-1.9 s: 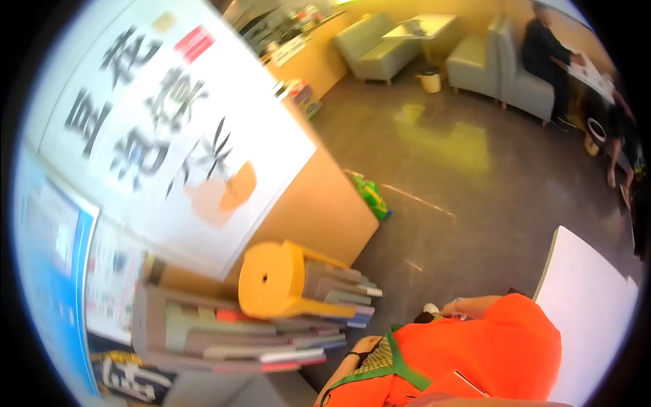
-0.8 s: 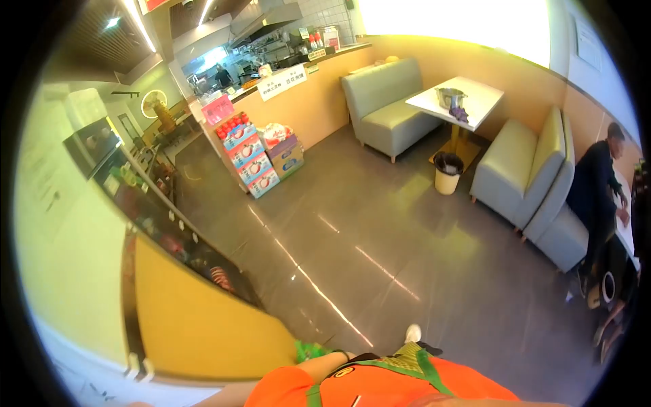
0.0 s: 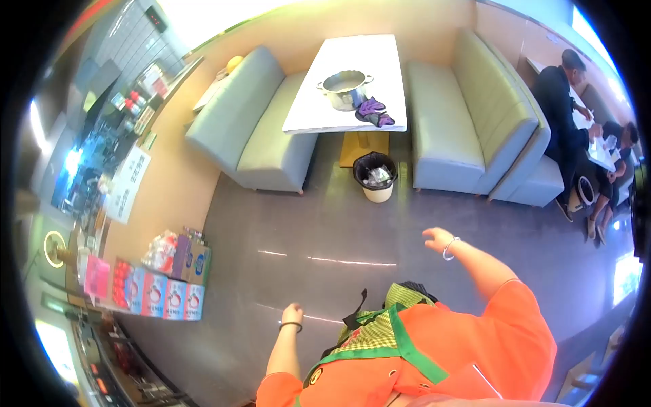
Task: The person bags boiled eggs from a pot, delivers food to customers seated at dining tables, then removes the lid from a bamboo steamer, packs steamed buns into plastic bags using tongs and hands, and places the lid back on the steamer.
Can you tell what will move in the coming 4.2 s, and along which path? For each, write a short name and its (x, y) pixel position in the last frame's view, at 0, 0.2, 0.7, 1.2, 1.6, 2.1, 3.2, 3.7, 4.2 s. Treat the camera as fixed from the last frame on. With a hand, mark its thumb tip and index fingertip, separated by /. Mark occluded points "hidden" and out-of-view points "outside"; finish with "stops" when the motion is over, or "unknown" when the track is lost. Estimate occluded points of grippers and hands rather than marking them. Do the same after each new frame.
purple cleaning cloth: (373, 112) (373, 112) (337, 116) (312, 118) (359, 124) hidden (155, 310) (141, 327) (118, 310)
left hand: (302, 309)/(300, 307) (304, 258)/(304, 256) (299, 212)/(297, 214) (301, 163)/(303, 163) (299, 157)/(300, 158) (249, 256)/(251, 258) (171, 352)/(174, 352) (123, 338)/(124, 339) (104, 337)/(105, 335)
right hand: (425, 243)/(424, 233) (400, 170)/(399, 160) (331, 127)/(327, 120) (317, 130)/(314, 129) (372, 127)/(370, 123) (300, 174)/(302, 170) (155, 304)/(156, 305) (139, 323)/(140, 322) (117, 307)/(118, 307)

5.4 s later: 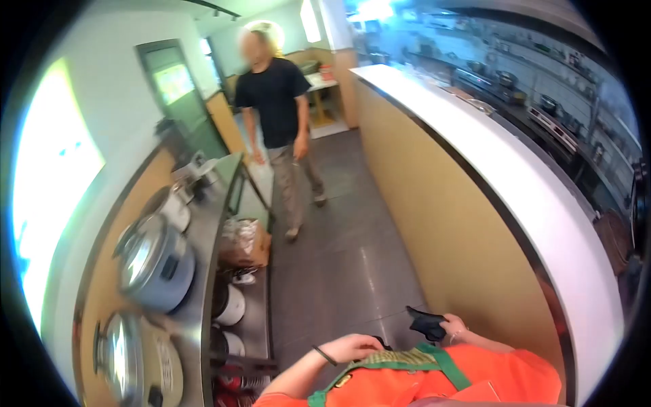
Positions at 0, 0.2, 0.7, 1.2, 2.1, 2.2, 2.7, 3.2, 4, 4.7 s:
purple cleaning cloth: (427, 325) (424, 275) (368, 153) (339, 122) (348, 90) (349, 87) (383, 86) (414, 71) (455, 78) (469, 86)
left hand: (376, 358)/(384, 353) (367, 282)/(371, 281) (346, 90)/(358, 95) (300, 64)/(321, 56) unknown
right hand: (440, 324)/(438, 319) (431, 270)/(430, 267) (369, 160)/(369, 161) (343, 127)/(343, 129) unknown

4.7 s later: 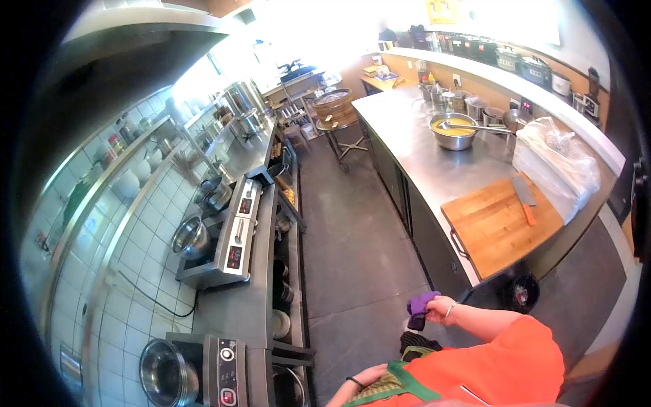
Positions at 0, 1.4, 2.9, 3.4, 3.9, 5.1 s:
purple cleaning cloth: (420, 308) (399, 131) hidden hidden hidden hidden
bamboo steamer lid: (332, 101) (332, 101) (348, 88) (388, 102) stops
left hand: (392, 369)/(398, 366) (318, 165)/(323, 166) (328, 92)/(329, 93) (337, 103)/(340, 103) (312, 109)/(312, 111) (305, 103)/(307, 104)
right hand: (424, 307)/(425, 304) (349, 152)/(351, 159) (353, 95)/(358, 95) (376, 109)/(378, 113) (325, 101)/(330, 103) (332, 102)/(333, 103)

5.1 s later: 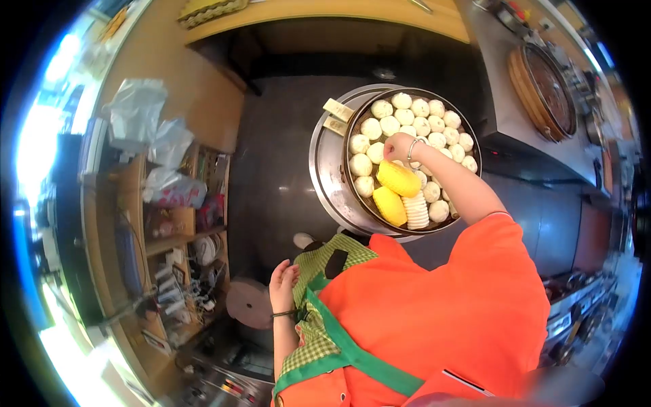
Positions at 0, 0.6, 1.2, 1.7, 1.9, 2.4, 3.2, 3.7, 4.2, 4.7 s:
clear plastic bag: hidden hidden hidden hidden hidden hidden hidden hidden (191, 135) (251, 146)
left hand: (288, 270)/(286, 261) (210, 234)/(210, 227) (201, 203)/(202, 203) (152, 127)/(158, 129) (149, 131)/(156, 129) (157, 127)/(157, 128) (159, 140)/(164, 141) (166, 198)/(172, 197) (186, 135)/(200, 138) (239, 140)/(242, 143)
right hand: (388, 157)/(388, 155) (249, 206)/(249, 203) (227, 121)/(236, 120) (160, 91)/(163, 97) (169, 61)/(172, 64) (156, 113)/(161, 115) (200, 128)/(203, 130) (176, 132)/(178, 134) (202, 137)/(204, 140) (365, 204)/(373, 197)

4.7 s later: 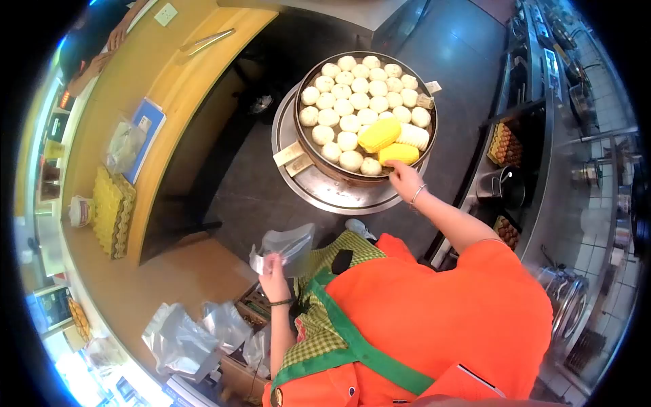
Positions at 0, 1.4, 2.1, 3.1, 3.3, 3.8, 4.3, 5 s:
clear plastic bag: (285, 249) (338, 236) (341, 162) (277, 224) (267, 247) (274, 244) (291, 225) (356, 222)
left hand: (273, 258)/(276, 256) (348, 246)/(344, 236) (295, 251)/(259, 235) (313, 251)/(307, 242) (302, 258)/(304, 254) (264, 268)/(269, 269) (297, 252)/(265, 241) (308, 234)/(324, 243)
right hand: (391, 175)/(386, 165) (348, 241)/(327, 228) (336, 125)/(327, 102) (316, 237)/(315, 231) (305, 263)/(298, 249) (310, 221)/(305, 216) (303, 204)/(305, 206) (386, 187)/(376, 189)

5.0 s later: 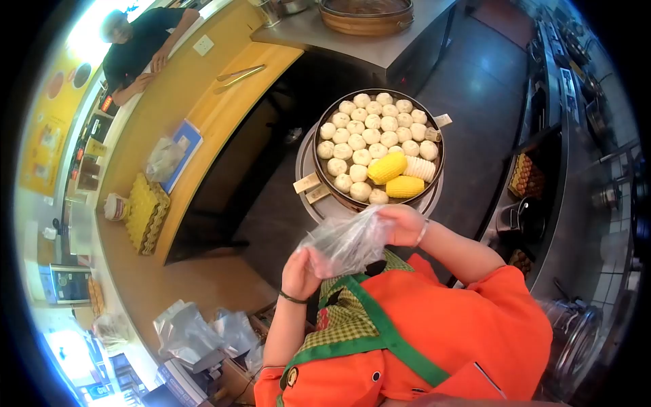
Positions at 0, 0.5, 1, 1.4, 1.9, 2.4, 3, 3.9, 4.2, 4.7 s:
clear plastic bag: (346, 242) (378, 211) (382, 218) (397, 210) (400, 139) (385, 153) (388, 152) (391, 144) (401, 138) (394, 124)
left hand: (301, 247)/(314, 256) (373, 248)/(366, 248) (375, 237)/(371, 236) (375, 231)/(374, 227) (215, 189)/(189, 168) (324, 274)/(320, 264) (334, 304)/(334, 306) (331, 303)/(329, 304) (328, 306)/(325, 306) (238, 205)/(245, 215)
right hand: (377, 214)/(369, 216) (403, 200)/(406, 193) (408, 225)/(403, 221) (418, 216)/(418, 214) (422, 159)/(408, 138) (402, 176)/(384, 158) (393, 176)/(385, 158) (391, 177)/(381, 151) (395, 168)/(392, 147) (394, 139)/(391, 139)

